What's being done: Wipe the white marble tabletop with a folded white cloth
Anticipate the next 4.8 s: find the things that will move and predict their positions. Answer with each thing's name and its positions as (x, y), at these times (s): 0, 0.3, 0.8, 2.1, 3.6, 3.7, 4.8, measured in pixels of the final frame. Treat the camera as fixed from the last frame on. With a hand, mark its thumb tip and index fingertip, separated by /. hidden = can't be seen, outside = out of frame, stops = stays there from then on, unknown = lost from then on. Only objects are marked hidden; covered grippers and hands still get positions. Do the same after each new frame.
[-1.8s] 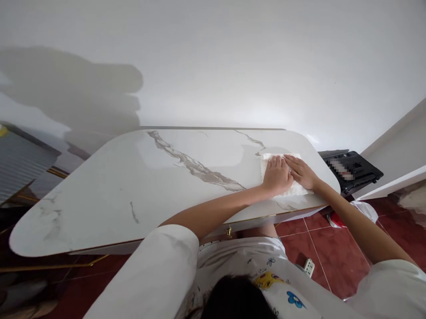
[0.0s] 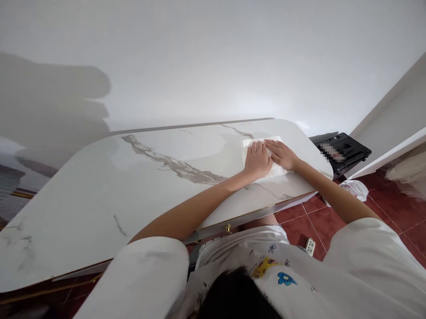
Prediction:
folded white cloth: (264, 159) (276, 177) (292, 172) (268, 129) (295, 147) (293, 144) (245, 130)
left hand: (268, 156)/(263, 144) (277, 173)/(270, 159) (296, 165)/(288, 150) (272, 124)/(266, 119) (301, 138)/(294, 130) (299, 136)/(292, 128) (245, 126)/(245, 119)
right hand: (269, 154)/(261, 143) (277, 172)/(268, 158) (297, 161)/(289, 150) (272, 123)/(270, 118) (300, 138)/(295, 131) (298, 135)/(293, 129) (248, 124)/(248, 119)

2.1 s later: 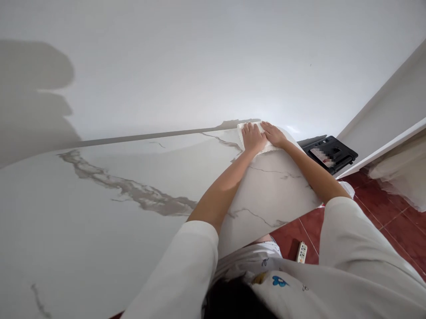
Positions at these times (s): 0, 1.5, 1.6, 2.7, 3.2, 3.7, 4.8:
folded white cloth: (257, 137) (287, 157) (285, 154) (231, 139) (192, 148) (180, 149) outside
left hand: (261, 133)/(255, 126) (294, 149)/(286, 139) (291, 146)/(284, 137) (232, 135)/(232, 126) (182, 145)/(185, 132) (178, 140)/(180, 131) outside
right hand: (262, 131)/(259, 124) (292, 147)/(286, 139) (289, 143)/(284, 136) (235, 133)/(235, 126) unknown

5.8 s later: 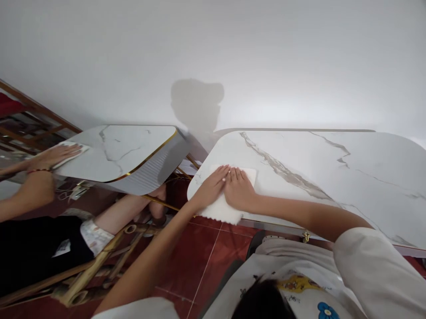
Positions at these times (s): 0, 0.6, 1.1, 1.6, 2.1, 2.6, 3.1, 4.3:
folded white cloth: (226, 195) (242, 148) (244, 138) (240, 160) (226, 196) (248, 193) (256, 148) (247, 175)
left hand: (225, 180)/(232, 169) (239, 137)/(244, 133) (242, 129)/(246, 127) (237, 149)/(241, 142) (221, 183)/(229, 170) (246, 179)/(251, 167) (252, 139)/(256, 134) (244, 165)/(247, 155)
right hand: (228, 187)/(229, 171) (242, 139)/(245, 132) (244, 130)/(247, 127) (238, 153)/(243, 143) (221, 193)/(226, 174) (247, 188)/(248, 171) (257, 142)/(260, 134) (246, 170)/(251, 157)

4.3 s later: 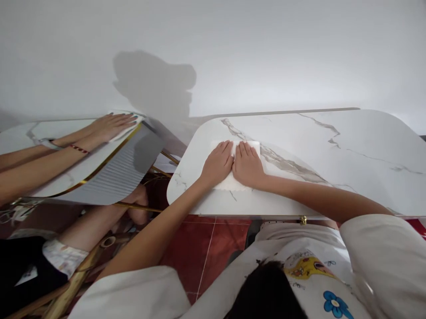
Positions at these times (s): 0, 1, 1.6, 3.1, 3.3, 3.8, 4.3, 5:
folded white cloth: (236, 166) (260, 149) (256, 121) (298, 181) (291, 157) (279, 123) (279, 120) (280, 155)
left hand: (231, 156)/(234, 144) (257, 140)/(260, 134) (255, 112)/(257, 110) (294, 171)/(292, 155) (291, 149)/(290, 139) (279, 115)/(280, 113) (279, 112)/(280, 112) (280, 147)/(277, 136)
right hand: (235, 161)/(238, 146) (262, 143)/(259, 132) (260, 113)/(258, 112) (302, 175)/(295, 158) (296, 152)/(291, 139) (283, 117)/(279, 112) (283, 114)/(279, 114) (285, 150)/(282, 138)

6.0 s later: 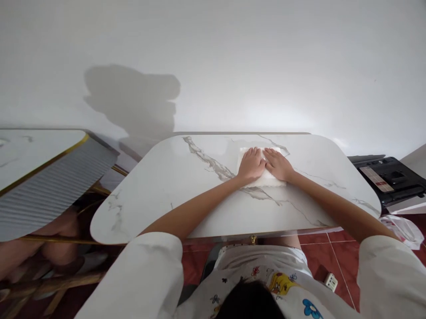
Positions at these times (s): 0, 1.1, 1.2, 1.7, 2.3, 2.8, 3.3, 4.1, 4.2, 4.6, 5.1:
folded white cloth: (262, 167) (257, 145) (258, 149) (253, 202) (288, 206) (276, 153) (270, 140) (275, 181) (275, 191) (291, 205) (297, 169)
left hand: (261, 159)/(261, 150) (257, 139)/(260, 135) (257, 144)/(259, 139) (256, 195)/(253, 176) (290, 199)/(287, 179) (277, 147)/(279, 144) (273, 133)/(274, 134) (275, 176)/(276, 163) (276, 186)/(276, 171) (294, 200)/(290, 180) (302, 164)/(299, 153)
right hand: (265, 162)/(262, 152) (262, 140)/(259, 133) (262, 146)/(259, 137) (260, 195)/(256, 178) (296, 198)/(289, 182) (283, 146)/(278, 141) (278, 133)/(274, 135) (281, 176)/(278, 164) (281, 186)/(278, 172) (299, 198)/(291, 182) (305, 163)/(298, 153)

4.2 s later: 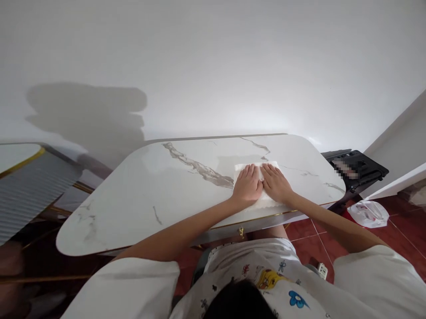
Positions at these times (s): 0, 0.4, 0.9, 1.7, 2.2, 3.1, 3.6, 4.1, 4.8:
folded white cloth: (258, 185) (273, 196) (278, 165) (262, 142) (263, 153) (301, 184) (285, 156) (270, 141) (272, 153)
left hand: (258, 181)/(257, 168) (275, 190)/(270, 174) (281, 160)/(278, 150) (265, 135)/(265, 135) (266, 148)/(264, 142) (305, 178)/(299, 164) (289, 149)/(284, 141) (275, 136)/(272, 132) (277, 149)/(274, 141)
right hand: (263, 179)/(260, 168) (279, 188)/(272, 175) (283, 159)/(277, 151) (268, 135)/(263, 133) (269, 148)/(265, 142) (306, 177)/(299, 165) (289, 148)/(283, 143) (277, 136)/(272, 132) (278, 148)/(274, 141)

